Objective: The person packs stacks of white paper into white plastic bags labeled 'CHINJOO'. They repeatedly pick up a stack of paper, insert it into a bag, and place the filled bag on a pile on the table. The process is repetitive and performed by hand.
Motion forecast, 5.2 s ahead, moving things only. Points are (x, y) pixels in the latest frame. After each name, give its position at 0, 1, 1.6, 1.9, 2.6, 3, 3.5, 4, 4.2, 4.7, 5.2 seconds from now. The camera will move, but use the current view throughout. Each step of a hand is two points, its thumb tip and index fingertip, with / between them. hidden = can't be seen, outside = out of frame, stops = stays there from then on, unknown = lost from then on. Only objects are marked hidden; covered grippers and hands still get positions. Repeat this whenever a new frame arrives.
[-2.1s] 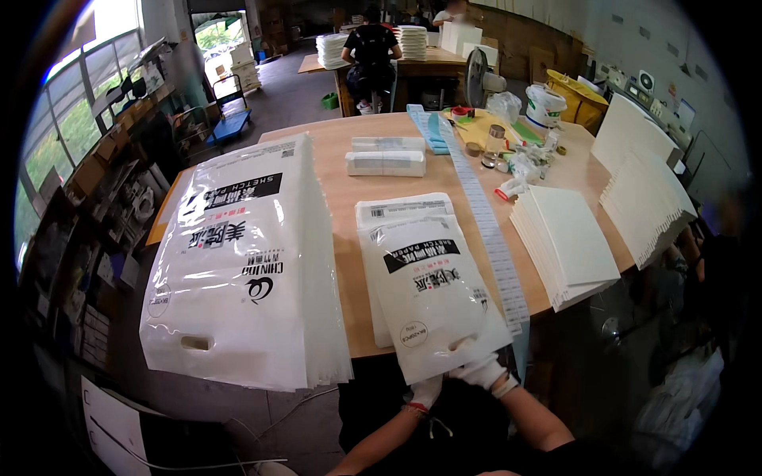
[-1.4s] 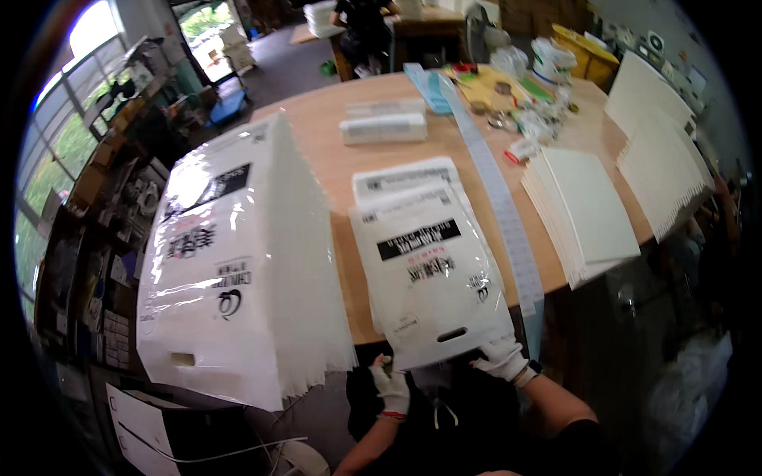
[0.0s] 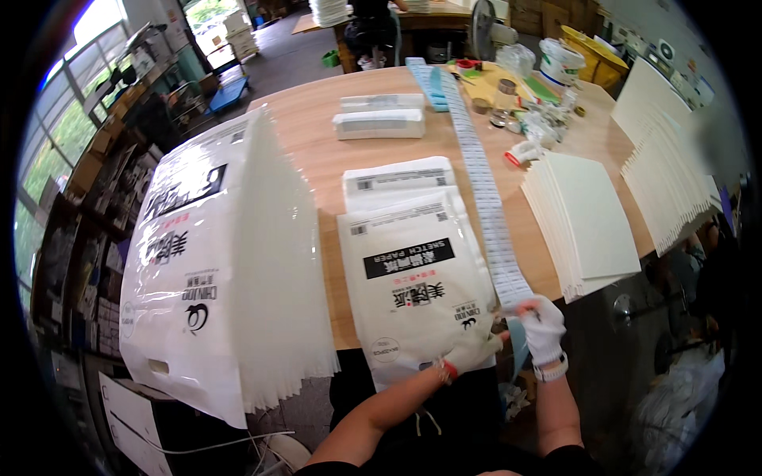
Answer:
white CHINJOO plastic bag: (416, 289) (413, 286) (413, 287) (414, 289) (391, 284) (166, 271) (167, 257) stops
white CHINJOO plastic bag: (398, 178) (398, 178) (398, 178) (398, 178) (398, 178) (398, 178) (398, 178) (398, 178) (398, 178) (398, 178) (410, 242)
thin stack of white paper: (589, 217) (589, 217) (589, 217) (589, 217) (589, 217) (589, 217) (589, 217) (602, 224) (559, 296) (534, 303) (480, 338)
left hand: (502, 338)/(492, 326) (377, 392)/(370, 382) (384, 391)/(377, 383) (393, 390)/(395, 390) (374, 438)/(383, 422) (106, 356)/(111, 331) (293, 391)/(300, 385) (512, 345)/(512, 341) (518, 335)/(519, 321) (485, 375)/(492, 345) (425, 284)/(423, 282)
right hand: (520, 310)/(521, 307) (369, 224)/(373, 227) (365, 225)/(370, 227) (363, 227)/(372, 221) (450, 323)/(450, 306) (220, 264)/(226, 255) (526, 277)/(527, 267) (589, 269)/(597, 274) (552, 353)/(555, 337) (514, 345)/(520, 332) (503, 385)/(510, 374)

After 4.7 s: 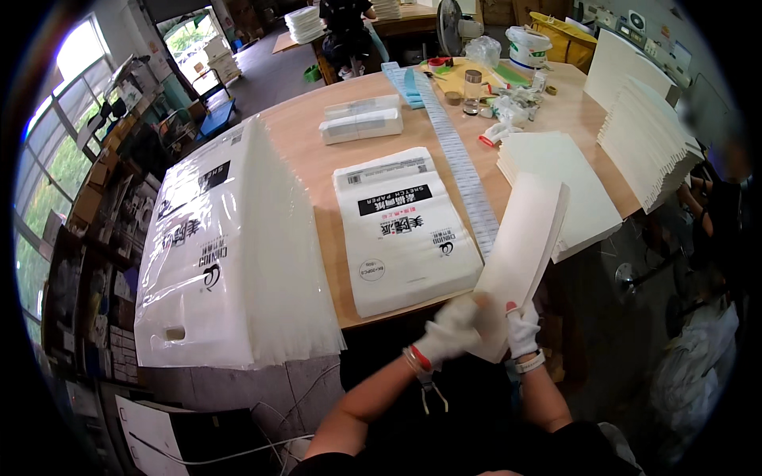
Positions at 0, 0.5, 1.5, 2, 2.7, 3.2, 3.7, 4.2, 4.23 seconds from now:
white CHINJOO plastic bag: (405, 228) (398, 228) (381, 204) (410, 192) (431, 245) (426, 255) (414, 278) (412, 268) (412, 268)
thin stack of white paper: (519, 262) (473, 298) (468, 274) hidden hidden hidden hidden hidden hidden
long blue strip of labels: (458, 167) (458, 167) (458, 167) (458, 167) (458, 167) (458, 167) (470, 185) (461, 179) (462, 178)
left hand: (482, 333)/(485, 303) (419, 259)/(417, 260) (413, 215)/(412, 210) (474, 268)/(472, 242) (438, 322)/(434, 314) (424, 336)/(418, 327) (393, 378)/(386, 369) (476, 269)/(476, 277) (483, 267)/(480, 275)
right hand: (508, 305)/(512, 293) (502, 342)/(507, 331) (466, 280)/(481, 273) (456, 249)/(464, 233) (454, 277)/(455, 261) (443, 309)/(441, 300) (526, 286)/(531, 287) (518, 272)/(515, 267) (521, 272)/(518, 267)

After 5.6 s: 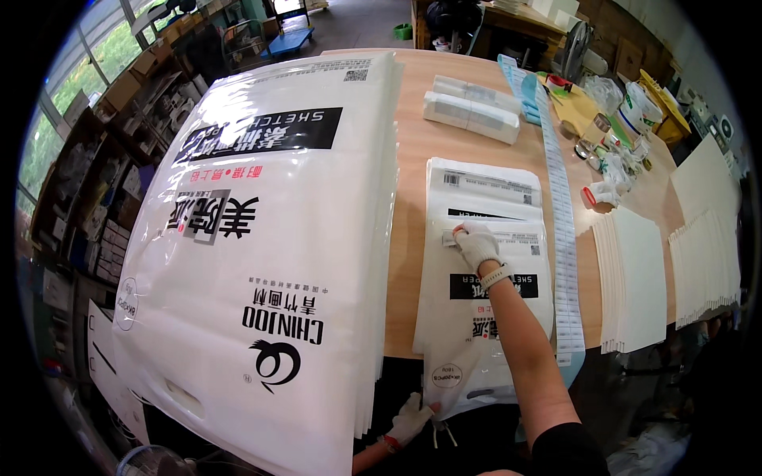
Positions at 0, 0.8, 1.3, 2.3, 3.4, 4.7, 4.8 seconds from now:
white CHINJOO plastic bag: (486, 319) (482, 321) (493, 319) (234, 218) stops
white CHINJOO plastic bag: (482, 187) (482, 187) (482, 187) (482, 187) (482, 187) (517, 237) (518, 232)
thin stack of white paper: (639, 274) (639, 274) (639, 274) (639, 274) (573, 353) (526, 329) (520, 320)
left hand: (435, 403)/(422, 398) (432, 404)/(431, 406) (453, 396)/(459, 385) (247, 353)/(261, 352) (549, 397)/(559, 365) (579, 301)/(575, 293) (577, 305)/(576, 294)
right hand: (458, 233)/(456, 235) (447, 239)/(452, 233) (543, 313)/(552, 301) (481, 297)/(466, 287) (605, 390)/(601, 387) (529, 300)/(540, 292) (527, 289)/(539, 281)

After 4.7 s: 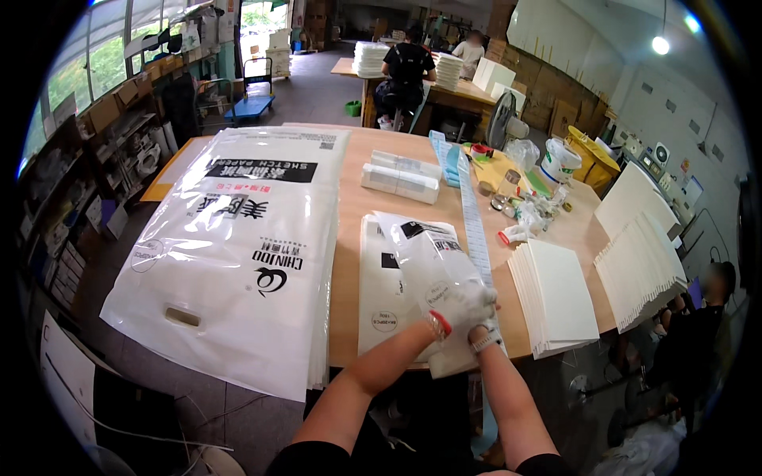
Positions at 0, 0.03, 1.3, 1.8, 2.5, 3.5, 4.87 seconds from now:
white CHINJOO plastic bag: (435, 271) (435, 268) (422, 317) (414, 326) (419, 323) (412, 330) (420, 324)
long blue strip of labels: (474, 226) (474, 226) (474, 226) (474, 226) (486, 271) (482, 247) (482, 247)
small white barcode sticker: hidden hidden hidden hidden (503, 358) (383, 265) (392, 264)
left hand: (487, 302)/(483, 298) (485, 304)/(483, 298) (383, 376)/(374, 368) (364, 410)/(360, 397) (491, 346)/(483, 353) (343, 409)/(340, 403) (376, 387)/(378, 395)
right hand: (451, 318)/(461, 313) (448, 310)/(458, 305) (418, 370)/(420, 362) (506, 376)/(509, 378) (517, 356)/(512, 353) (390, 261)/(389, 264) (415, 265)/(423, 262)

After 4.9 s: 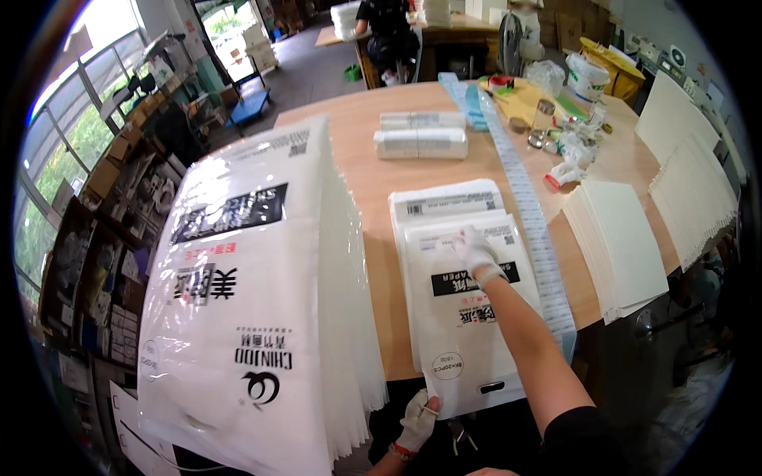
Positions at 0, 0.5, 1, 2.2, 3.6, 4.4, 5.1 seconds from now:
white CHINJOO plastic bag: (474, 309) (459, 321) (216, 299) (208, 295) stops
white CHINJOO plastic bag: (445, 201) (445, 201) (445, 201) (445, 201) (476, 253) (486, 281) (469, 306)
thin stack of white paper: (624, 244) (624, 244) (624, 244) (571, 326) (529, 327) hidden hidden
left hand: (436, 396)/(440, 401) outside (152, 383)/(154, 361) (548, 370)/(549, 350) (556, 283)/(552, 272) (490, 353)/(495, 350) (427, 397)/(425, 393)
right hand: (454, 240)/(463, 232) (518, 344)/(515, 329) (298, 309)/(280, 293) (608, 354)/(601, 348) (509, 308)/(519, 291) (507, 326)/(511, 312) (511, 402)/(514, 391)

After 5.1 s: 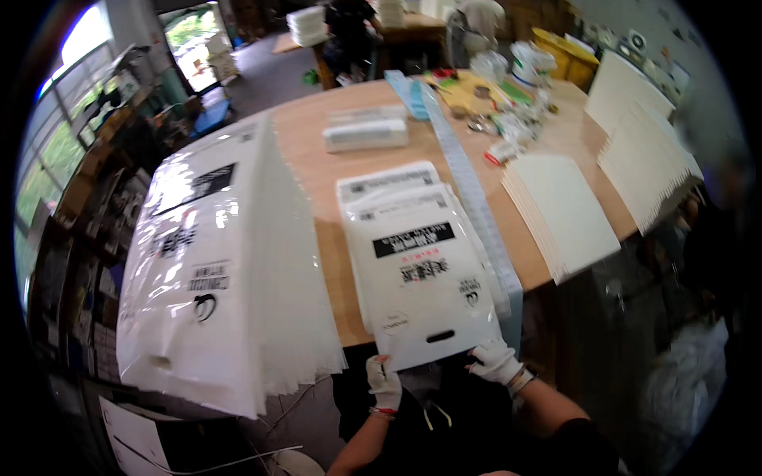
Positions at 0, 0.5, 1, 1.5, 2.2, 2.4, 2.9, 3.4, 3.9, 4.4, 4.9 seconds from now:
white CHINJOO plastic bag: (420, 274) (419, 278) (418, 277) (415, 272) (425, 283) (426, 282) (426, 282) (422, 283) (394, 235) (187, 260) (173, 243)
white CHINJOO plastic bag: (399, 190) (399, 190) (399, 190) (399, 190) (399, 190) (399, 190) (399, 190) (399, 190) (399, 190) (399, 190) (422, 256)
long blue strip of labels: (468, 190) (475, 203) (486, 200) (470, 180) stops
small white barcode sticker: hidden hidden (525, 304) (406, 237) (371, 222) (373, 220) (369, 220) (370, 221) hidden hidden hidden
left hand: (388, 362)/(385, 358) (483, 328)/(484, 330) (516, 305)/(516, 305) (409, 353)/(394, 338) (397, 369)/(397, 378) (398, 366)/(396, 377) (398, 368)/(399, 376) (390, 355)/(395, 345) (379, 394)/(376, 389) (134, 361)/(136, 346) (427, 304)/(421, 281)
right hand: (471, 365)/(473, 354) (520, 306)/(528, 294) (535, 311)/(535, 306) (416, 233)/(413, 235) (379, 217)/(380, 220) (382, 215)/(382, 218) (376, 219)/(379, 220) (420, 219)/(424, 210) (453, 286)/(451, 269) (239, 264)/(227, 254) (561, 258)/(565, 245)

